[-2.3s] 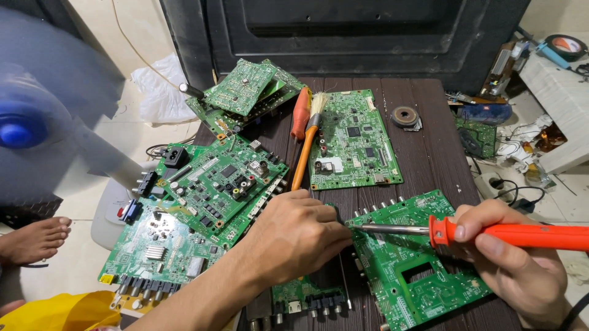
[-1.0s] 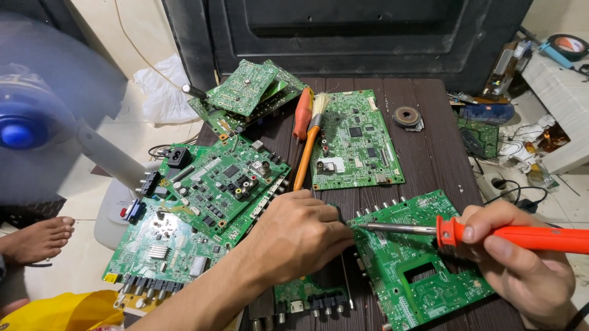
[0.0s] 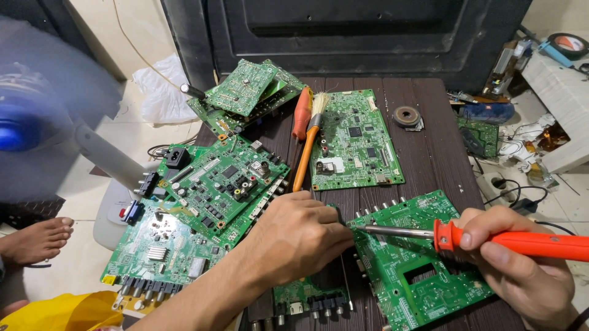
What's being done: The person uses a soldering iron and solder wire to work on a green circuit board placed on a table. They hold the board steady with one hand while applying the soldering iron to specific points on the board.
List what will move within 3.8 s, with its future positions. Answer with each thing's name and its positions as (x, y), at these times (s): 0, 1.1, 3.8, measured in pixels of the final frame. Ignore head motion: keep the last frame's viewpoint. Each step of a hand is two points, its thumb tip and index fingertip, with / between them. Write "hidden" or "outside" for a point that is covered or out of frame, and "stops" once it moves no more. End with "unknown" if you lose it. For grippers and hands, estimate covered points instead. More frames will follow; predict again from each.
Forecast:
orange-handled soldering iron: (472, 238) hidden outside
left hand: (354, 244)/(344, 238) (367, 241)/(356, 234) (25, 238)/(46, 224)

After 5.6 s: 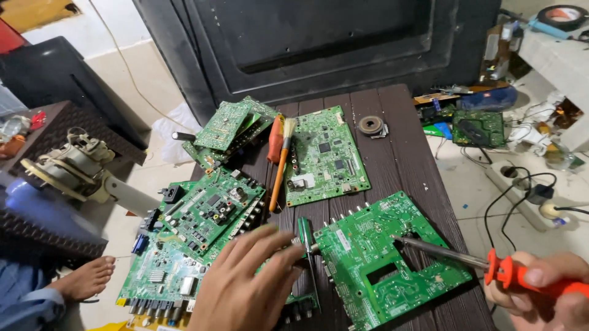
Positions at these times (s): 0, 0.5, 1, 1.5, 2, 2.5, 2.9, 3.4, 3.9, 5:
orange-handled soldering iron: (520, 274) (554, 239) (582, 171) (420, 152) (347, 69) (378, 86) (371, 101) (375, 131) (355, 142) (348, 146)
green circuit board with two cutouts: (389, 258) (389, 258) (386, 252) (371, 196) (350, 160) (346, 161) (344, 162) stops
left hand: (301, 274)/(303, 250) (326, 266)/(327, 222) (330, 277)/(327, 213) (316, 194)/(322, 163) (306, 172)/(305, 144) (307, 171)/(299, 147) (305, 173)/(307, 145) (305, 169)/(286, 160) (298, 162)/(283, 165) (302, 165)/(280, 166)
right hand: (569, 295)/(530, 279) (572, 254)/(571, 264) outside/(562, 211) (404, 172)/(402, 156) (336, 67)/(337, 63) (383, 78)/(379, 86) (375, 99)/(374, 102) (381, 123)/(374, 136) (360, 136)/(357, 150) (350, 140)/(349, 153)

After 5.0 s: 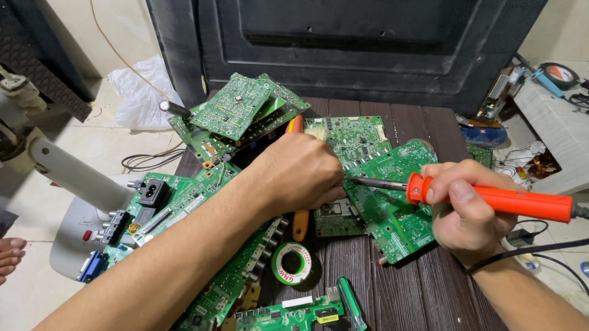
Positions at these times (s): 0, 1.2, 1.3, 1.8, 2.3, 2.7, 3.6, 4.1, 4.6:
orange-handled soldering iron: (445, 192) (452, 187) (453, 187) (457, 186) (451, 194) (454, 190) (458, 192) (448, 195) (448, 195)
left hand: (342, 190)/(314, 184) (341, 185)/(311, 182) (337, 181)/(311, 182) (336, 176)/(312, 188) (340, 184)/(311, 189) (340, 192)/(315, 183) (335, 179)/(315, 184) (335, 184)/(317, 190) (333, 186)/(317, 186)
right hand: (459, 188)/(437, 200) (466, 184)/(447, 194) (468, 183)/(447, 193) (471, 187)/(447, 194) (465, 191)/(441, 199) (470, 190)/(444, 196) (473, 191)/(447, 199) (463, 194)/(439, 201) (461, 193)/(439, 202)

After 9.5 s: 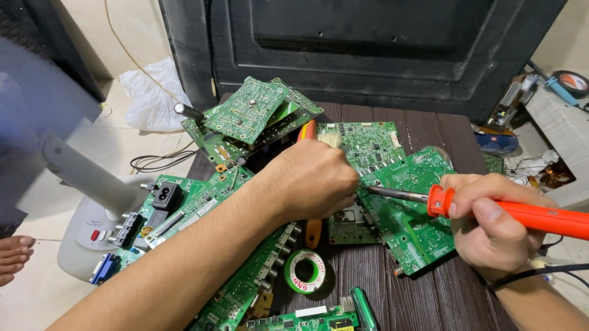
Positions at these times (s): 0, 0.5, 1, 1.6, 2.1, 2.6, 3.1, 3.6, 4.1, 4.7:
left hand: (345, 183)/(321, 192) (344, 184)/(323, 191) (345, 185)/(323, 191) (347, 182)/(326, 190) (344, 176)/(335, 187) (341, 166)/(354, 173) (341, 167)/(355, 172) (344, 166)/(353, 174) stops
right hand: (482, 206)/(459, 214) (483, 204)/(460, 212) (480, 206)/(459, 215) (472, 213)/(451, 217) (470, 215)/(449, 218) (474, 215)/(452, 217) (483, 211)/(460, 216) stops

